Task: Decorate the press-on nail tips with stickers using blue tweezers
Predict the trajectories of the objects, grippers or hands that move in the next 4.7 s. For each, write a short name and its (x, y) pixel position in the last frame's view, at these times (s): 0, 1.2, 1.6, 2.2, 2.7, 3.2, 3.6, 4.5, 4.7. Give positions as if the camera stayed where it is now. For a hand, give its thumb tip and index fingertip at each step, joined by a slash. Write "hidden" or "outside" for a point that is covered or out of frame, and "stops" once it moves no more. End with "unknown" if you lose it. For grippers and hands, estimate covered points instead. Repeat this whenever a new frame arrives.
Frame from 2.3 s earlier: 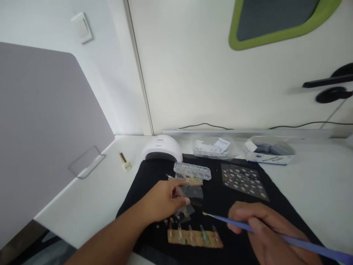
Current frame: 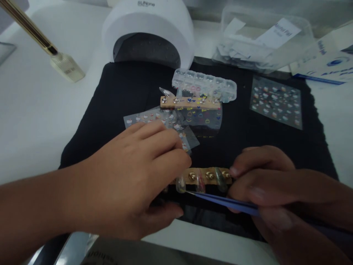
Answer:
blue tweezers: hidden (275, 217) (283, 220) hidden hidden hidden hidden hidden hidden
left hand: (182, 200)/(177, 177) (179, 200)/(177, 183) (172, 199)/(168, 205) (168, 193)/(177, 207) (171, 183)/(192, 197) (171, 184)/(191, 198) (168, 174)/(204, 182) (159, 119)/(167, 98) (174, 131)/(182, 92)

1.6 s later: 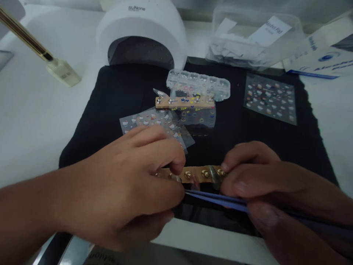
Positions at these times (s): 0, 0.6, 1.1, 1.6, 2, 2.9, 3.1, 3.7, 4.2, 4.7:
blue tweezers: (270, 212) hidden outside hidden hidden hidden outside hidden hidden hidden
clear sheet of yellow and multicolored stickers: (194, 113) (194, 113) (194, 113) (194, 113) (194, 113) (194, 113) (194, 113) (201, 98) (256, 106) hidden
left hand: (167, 197)/(164, 203) (163, 191)/(172, 204) (166, 181)/(187, 194) (167, 182)/(186, 195) (161, 172)/(195, 178) (154, 120)/(161, 98) (169, 130)/(175, 92) (189, 126)/(191, 116) (206, 126)/(220, 128) (218, 165)/(251, 144)

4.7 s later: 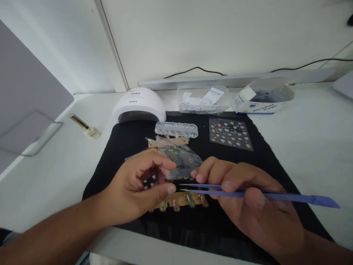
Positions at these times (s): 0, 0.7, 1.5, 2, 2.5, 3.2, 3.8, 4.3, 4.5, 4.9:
blue tweezers: (259, 195) (254, 212) (247, 211) hidden hidden (240, 201) (217, 205) (198, 193) (195, 193) (194, 191)
clear sheet of yellow and multicolored stickers: (180, 159) (186, 160) (185, 165) (186, 165) (184, 164) (177, 154) (171, 155) stops
left hand: (173, 183)/(178, 169) (172, 187)/(183, 177) (172, 187)/(181, 183) (172, 187)/(181, 183) (172, 187)/(180, 183) (166, 176)/(172, 172) (144, 191)/(149, 176) (159, 204)/(157, 194) (157, 204)/(156, 198) (158, 203)/(156, 198)
right hand: (258, 192)/(225, 195) (276, 231)/(234, 216) (257, 223)/(228, 217) unknown

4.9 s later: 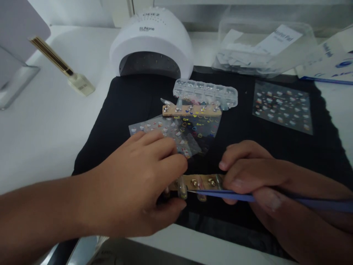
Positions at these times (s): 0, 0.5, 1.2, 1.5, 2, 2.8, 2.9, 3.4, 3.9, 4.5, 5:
blue tweezers: (273, 200) (271, 198) (272, 197) (277, 199) (293, 188) hidden hidden outside hidden hidden hidden
clear sheet of yellow and multicolored stickers: (200, 128) (200, 128) (200, 128) (200, 128) (200, 128) (200, 128) (200, 128) (201, 128) (259, 138) (240, 147) (227, 146)
left hand: (177, 189)/(174, 182) (177, 189)/(174, 185) (178, 199)/(177, 183) (176, 213)/(166, 214) (174, 194)/(173, 205) (174, 178)/(205, 187) (169, 155)/(193, 150) (178, 138)/(187, 128) (198, 156)/(220, 152) (207, 188)/(241, 178) (206, 181)/(238, 182)
right hand: (253, 181)/(234, 192) (247, 180)/(233, 194) (243, 183)/(230, 193) (246, 183)/(232, 194) (280, 168)/(255, 175) outside/(313, 146) outside/(319, 147) (302, 144)/(281, 166) unknown

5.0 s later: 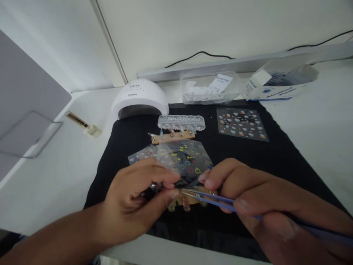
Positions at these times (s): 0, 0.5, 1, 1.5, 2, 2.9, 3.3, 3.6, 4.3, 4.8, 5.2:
blue tweezers: (270, 217) (261, 220) (261, 219) (265, 206) (330, 227) (264, 189) (256, 189) (256, 190) (254, 189) (255, 187) (261, 186)
clear sheet of yellow and multicolored stickers: (185, 162) (187, 166) (186, 166) (180, 157) (187, 154) stops
left hand: (175, 188)/(185, 183) (179, 195)/(190, 188) (178, 196)/(188, 187) (173, 185)/(179, 175) (144, 162)/(145, 146) (197, 202)/(193, 202) (195, 203)/(193, 202) (196, 202)/(194, 201) (196, 203)/(194, 202) (193, 210)/(198, 213) (195, 211)/(194, 222)
right hand: (271, 221)/(237, 222) (272, 233)/(240, 220) (265, 228)/(233, 217) (256, 199)/(235, 201) outside/(329, 211) (252, 183)/(240, 195) (244, 183)/(235, 194) (246, 183)/(235, 191) (243, 182)/(234, 192) (242, 181)/(231, 191) (245, 177)/(235, 189)

